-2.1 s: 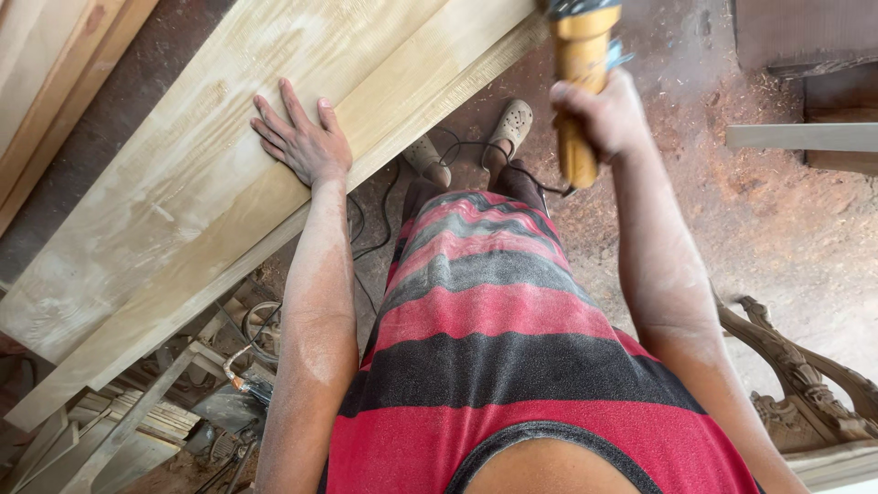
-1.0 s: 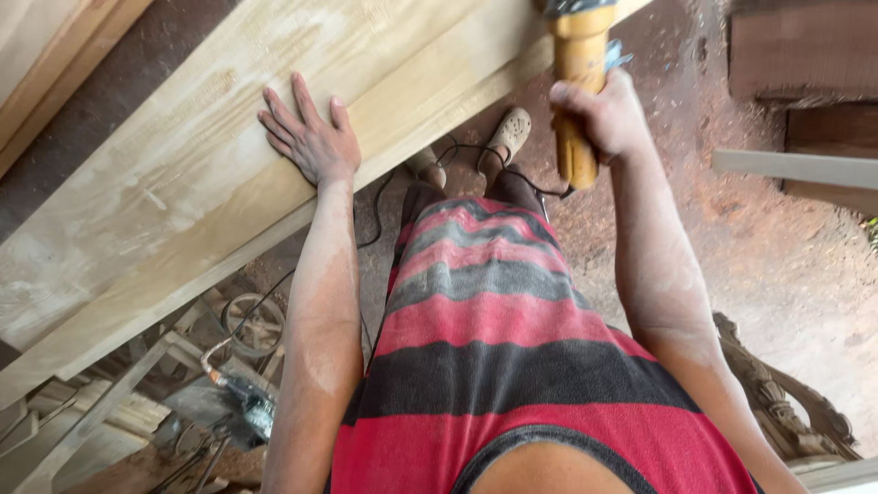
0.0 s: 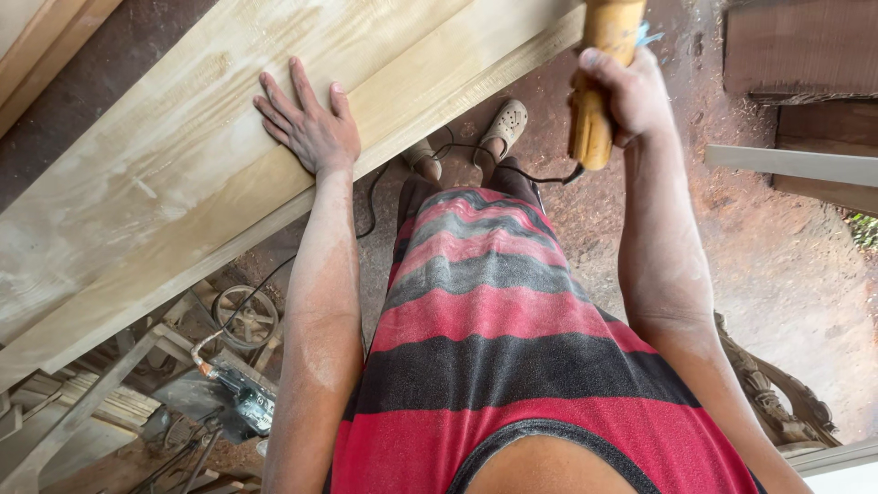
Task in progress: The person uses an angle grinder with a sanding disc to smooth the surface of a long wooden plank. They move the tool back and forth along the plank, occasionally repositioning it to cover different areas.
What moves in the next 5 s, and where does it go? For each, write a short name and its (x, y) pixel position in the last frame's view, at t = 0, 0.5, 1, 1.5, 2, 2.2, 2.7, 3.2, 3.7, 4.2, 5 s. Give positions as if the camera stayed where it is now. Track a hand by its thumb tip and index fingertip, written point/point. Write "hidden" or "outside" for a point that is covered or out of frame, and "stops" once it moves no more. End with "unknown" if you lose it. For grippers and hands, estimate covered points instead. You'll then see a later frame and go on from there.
yellow angle grinder: (608, 41) (577, 88) (570, 86) (505, 89) (479, 112) (476, 109) (508, 121) (564, 87) (504, 111) (586, 61) (507, 125)
long narrow wooden plank: (324, 155) (321, 163) (321, 154) (319, 148) (320, 154) (324, 152) (324, 150) (324, 151) (322, 147) (317, 151) (300, 165)
left hand: (335, 89)/(291, 61) (335, 91)/(290, 63) (326, 98)/(284, 71) (317, 103)/(280, 69) (320, 105)/(283, 69) (318, 103)/(282, 68) (320, 99)/(284, 65) (317, 97)/(283, 63) (317, 96)/(282, 61) (308, 99)/(272, 67) (290, 215)/(237, 161)
right hand: (584, 57)/(586, 52) (560, 106)/(562, 95) (549, 114)/(550, 99) (493, 124)/(500, 110) (472, 139)/(479, 126) (469, 140)/(478, 125) (495, 150)/(502, 134) (543, 115)/(550, 105) (496, 143)/(509, 125) (566, 91)/(568, 82) (493, 161)/(494, 142)

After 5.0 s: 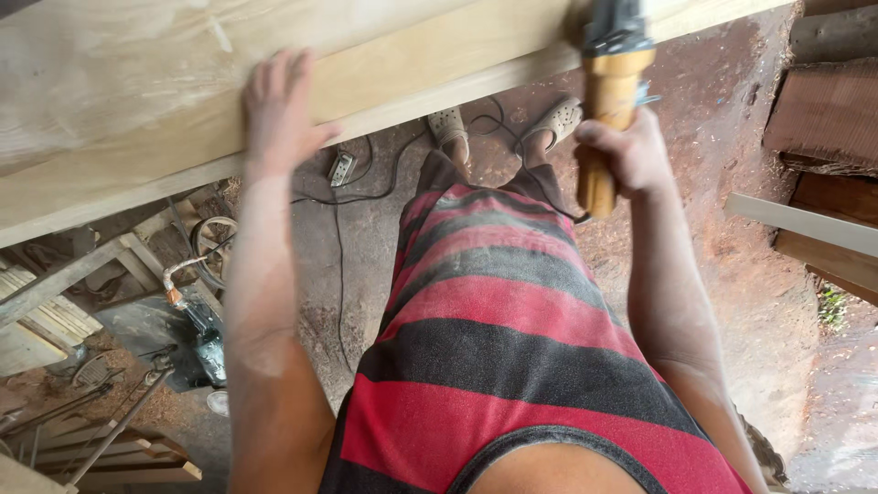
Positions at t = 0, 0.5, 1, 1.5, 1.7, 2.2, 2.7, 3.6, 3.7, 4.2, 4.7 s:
yellow angle grinder: (612, 93) (626, 84) (601, 81) (760, 79) (793, 76) (658, 53) (795, 42) (829, 31) (844, 32) (586, 60) (783, 15)
long narrow wooden plank: (370, 75) (381, 66) (406, 63) (429, 62) (425, 64) (424, 65) (422, 65) (419, 73) (422, 69) stops
left hand: (342, 126)/(309, 47) (330, 116)/(313, 55) (439, 8)/outside (430, 19)/outside (428, 18)/outside (424, 16)/outside (423, 19)/outside (422, 24)/outside stops
right hand: (585, 126)/(588, 109) (595, 121)/(601, 105) (578, 117)/(591, 102) (736, 89)/(734, 83) (776, 74)/(769, 75) (636, 80)/(646, 76) (783, 35)/(778, 37) (818, 23)/(808, 19) (844, 10)/(832, 10) (574, 91)/(585, 79) (755, 26)/(748, 28)

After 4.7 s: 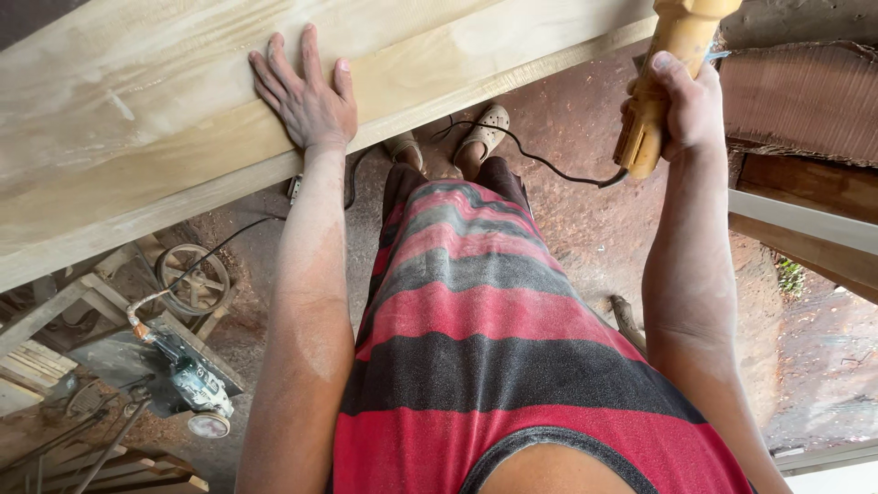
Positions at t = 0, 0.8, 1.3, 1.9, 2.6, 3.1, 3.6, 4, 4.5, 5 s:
yellow angle grinder: (678, 48) (684, 70) (668, 79) (786, 86) (743, 63) (474, 96) (527, 73) (627, 47) (467, 107) (637, 60)
long narrow wooden plank: (346, 99) (359, 95) (371, 73) (398, 71) hidden hidden (339, 63) stops
right hand: (653, 60)/(650, 58) (662, 89)/(660, 80) (642, 103)/(642, 96) (777, 80)/(770, 72) (738, 47)/(735, 29) (459, 131)/(464, 123) (512, 97)/(515, 87) (606, 56)/(611, 54) (458, 137)/(466, 121) (618, 80)/(619, 70)

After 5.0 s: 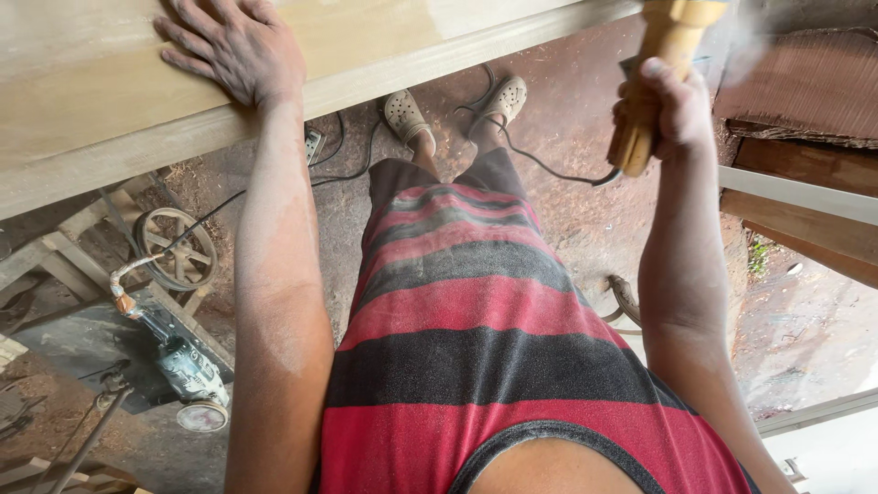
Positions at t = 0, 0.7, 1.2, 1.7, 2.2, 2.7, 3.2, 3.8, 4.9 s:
yellow angle grinder: (664, 49) (469, 67) (652, 35) (611, 47) (686, 43) (549, 47) (598, 40) (589, 33) (621, 50)
long narrow wooden plank: (357, 36) (348, 35) (334, 46) (328, 37) (326, 38) (328, 22) (336, 29) (368, 28) outside
left hand: outside (248, 8)/outside (239, 11)/outside (231, 3)/outside (228, 4)/outside outside (228, 1)/outside (333, 84)/(303, 8) (426, 13)/outside
right hand: (646, 67)/(641, 60) (461, 94)/(471, 85) (643, 31)/(638, 30) (590, 73)/(587, 69) (668, 58)/(662, 56) (534, 77)/(535, 73) (582, 64)/(574, 59) (568, 57)/(568, 56) (598, 89)/(595, 67)

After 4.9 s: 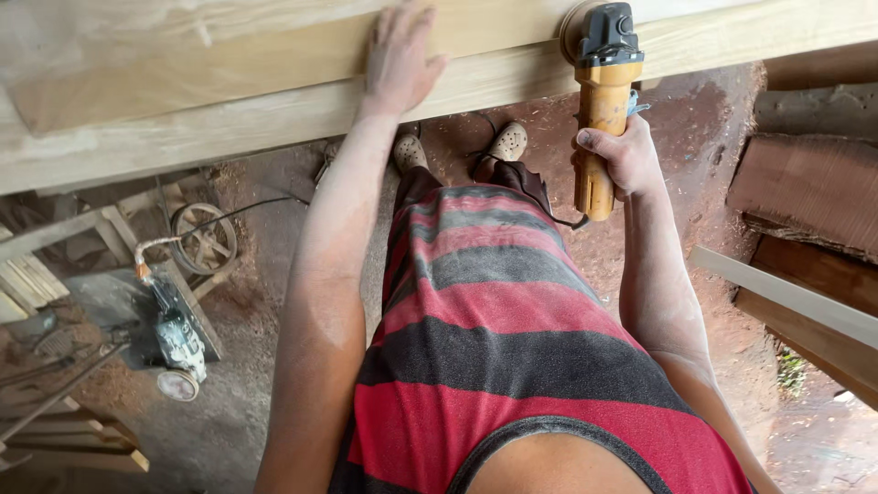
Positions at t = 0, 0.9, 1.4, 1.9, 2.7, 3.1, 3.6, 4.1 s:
yellow angle grinder: (604, 102) (612, 90) (575, 87) (669, 69) (651, 90) (677, 94) (595, 106) (529, 90)
long narrow wooden plank: (432, 27) (430, 55) (434, 55) (428, 61) (434, 56) (429, 57) (426, 54) (419, 55)
left hand: (443, 59)/(426, 5) (332, 37)/(293, 8) stops
right hand: (581, 134)/(582, 115) (594, 107)/(593, 109) (560, 104)/(562, 105) (650, 84)/(652, 82) (628, 109)/(628, 111) (657, 105)/(655, 104) (575, 126)/(578, 121) (513, 118)/(519, 104)

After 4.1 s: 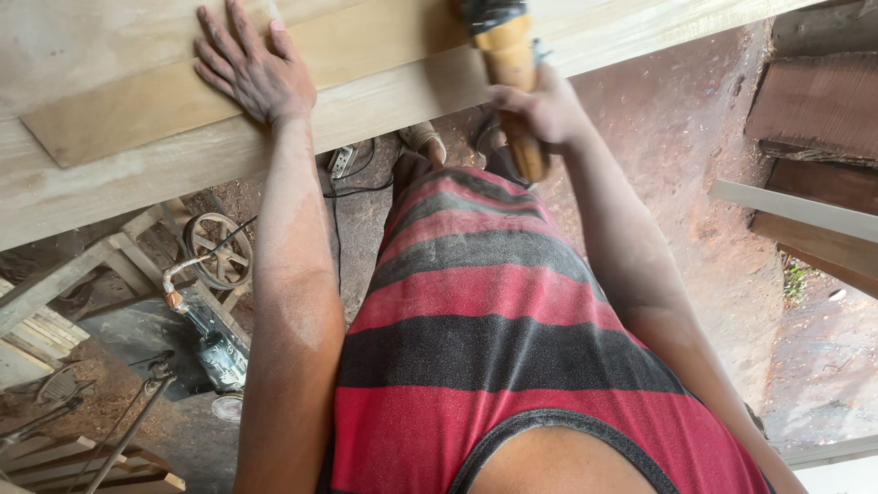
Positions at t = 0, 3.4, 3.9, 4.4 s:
yellow angle grinder: (510, 63) (241, 98) (236, 96) (417, 62)
long narrow wooden plank: (381, 33) hidden hidden outside
right hand: (497, 97)/(501, 79) (246, 135)/(254, 111) (243, 128)/(253, 117) (408, 93)/(415, 79)

